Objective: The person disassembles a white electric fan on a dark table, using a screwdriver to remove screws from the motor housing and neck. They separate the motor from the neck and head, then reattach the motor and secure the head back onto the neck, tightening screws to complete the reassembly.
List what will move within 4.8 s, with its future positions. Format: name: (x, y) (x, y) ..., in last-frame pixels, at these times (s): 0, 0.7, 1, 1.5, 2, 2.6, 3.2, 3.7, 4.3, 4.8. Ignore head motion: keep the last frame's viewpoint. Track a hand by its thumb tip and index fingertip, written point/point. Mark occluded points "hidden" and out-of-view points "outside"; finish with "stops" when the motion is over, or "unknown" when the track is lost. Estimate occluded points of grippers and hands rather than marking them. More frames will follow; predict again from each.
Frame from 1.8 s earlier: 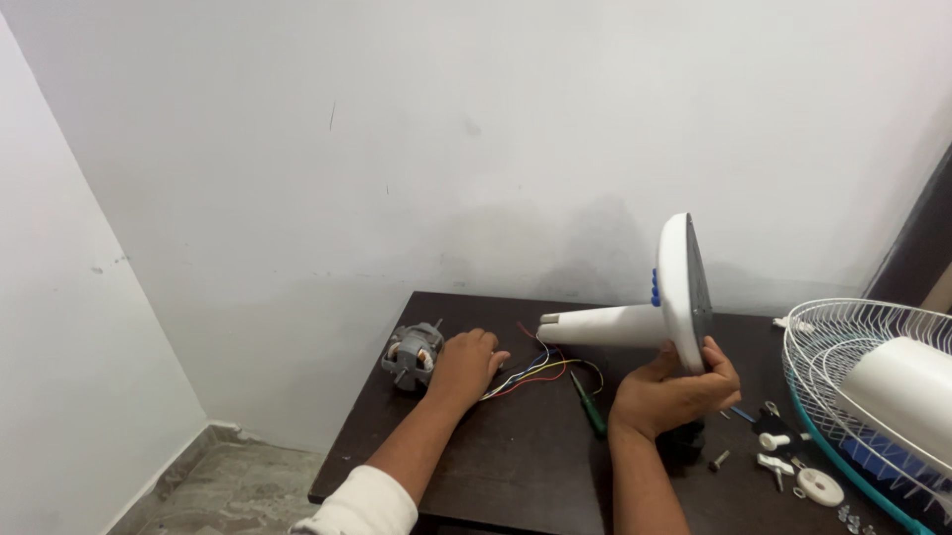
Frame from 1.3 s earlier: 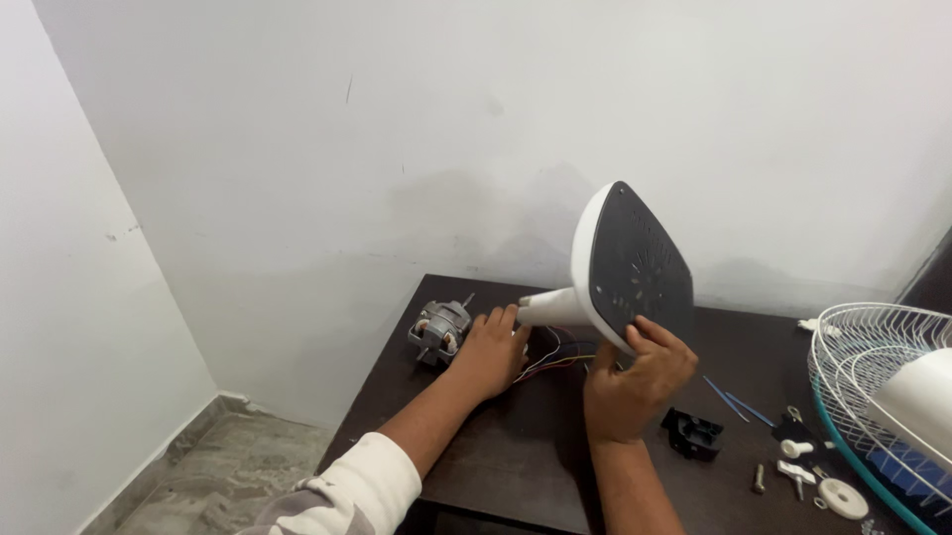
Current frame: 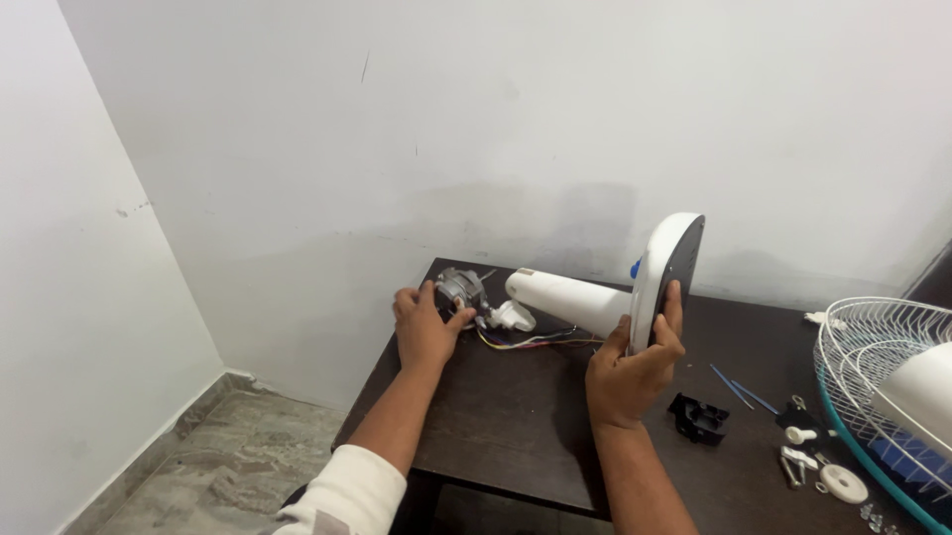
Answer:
white fan base with neck and dark underside: (654, 290) (607, 282) (595, 286) (540, 294) (542, 315) (566, 313) (572, 317) stops
metal fan motor with wires: (461, 293) (465, 278) (463, 275) (468, 274) stops
green-handled screwdriver: (615, 391) (615, 391) (615, 391) (615, 391) (615, 391) (615, 391) (628, 396) (645, 386) (538, 419) (522, 401)
left hand: (472, 313)/(427, 284) (479, 324)/(439, 291) (493, 328)/(457, 292) (486, 311)/(484, 295) (475, 289)/(488, 280) (512, 321)/(506, 324) (522, 328)/(510, 338) (528, 339)/(512, 326) (525, 358)/(515, 349) (526, 360)/(517, 350)
right hand: (628, 315)/(651, 319) (569, 324)/(572, 323) (557, 324)/(556, 330) (498, 366)/(490, 361) (492, 375)/(479, 357) (630, 382)/(656, 388) (621, 399)/(645, 401) (661, 374)/(670, 390) (533, 413)/(553, 413) (533, 410)/(533, 402)

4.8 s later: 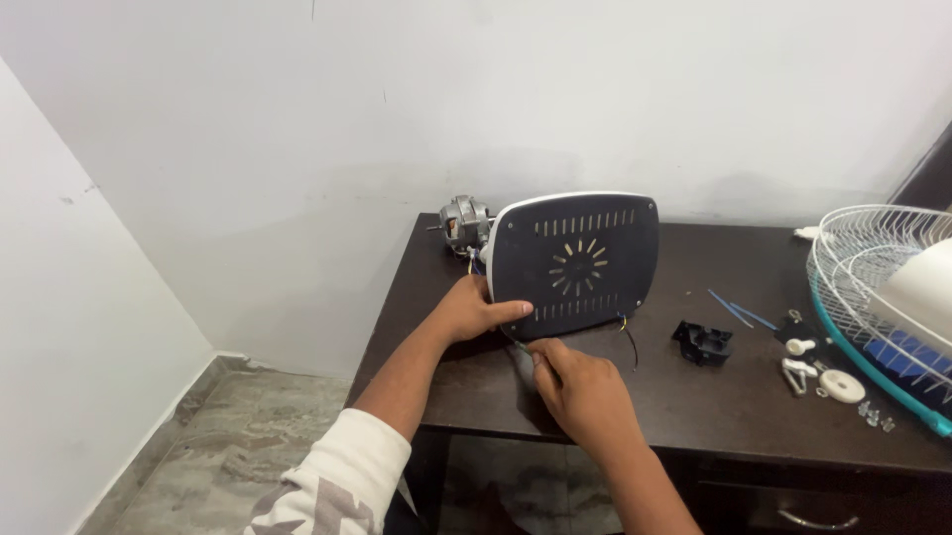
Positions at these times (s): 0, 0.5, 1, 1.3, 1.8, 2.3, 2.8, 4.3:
right hand: (537, 359)/(536, 352) (538, 355)/(543, 339) (534, 359)/(539, 348) (535, 359)/(540, 350) (533, 360)/(538, 349) (530, 356)/(546, 349) (536, 356)/(548, 355) (542, 340)/(540, 347)

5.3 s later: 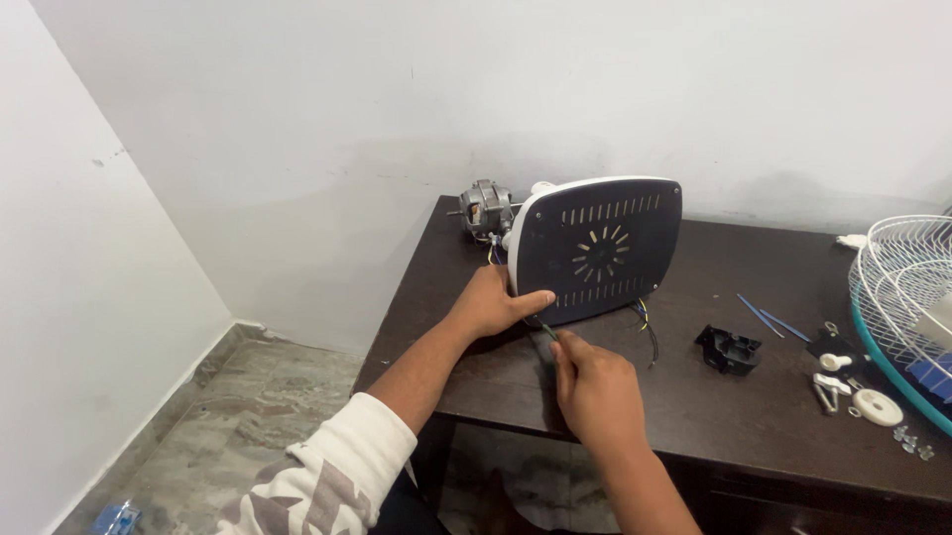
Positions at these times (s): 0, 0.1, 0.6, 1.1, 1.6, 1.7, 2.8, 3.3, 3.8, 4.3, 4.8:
green-handled screwdriver: (552, 334) (552, 336) (565, 343) (562, 342) (566, 340) (569, 341) (565, 348) (565, 352) (569, 355) (571, 361) (575, 361)
right hand: (555, 344)/(559, 335) (556, 348)/(558, 338) (558, 347)/(569, 347) (556, 347)/(563, 342) (568, 344)/(575, 350) (569, 341)/(575, 347) (556, 346)/(570, 350) (551, 353)/(557, 344) (555, 349)/(560, 342) (554, 357)/(554, 348) (554, 353)/(555, 340)

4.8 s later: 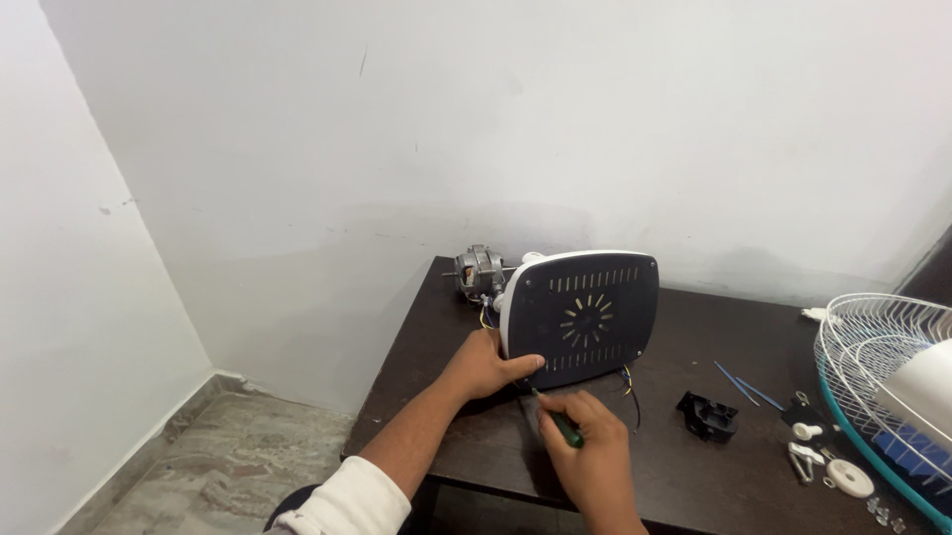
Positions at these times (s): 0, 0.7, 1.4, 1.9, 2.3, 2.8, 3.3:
green-handled screwdriver: (559, 421) (557, 420) (560, 421) (562, 414) (566, 418) (534, 420) (523, 401)
right hand: (540, 412)/(541, 399) (542, 418)/(546, 406) (545, 417)/(548, 410) (545, 414)/(546, 403) (554, 405)/(561, 392) (530, 420)/(535, 409) (542, 380)/(549, 387)

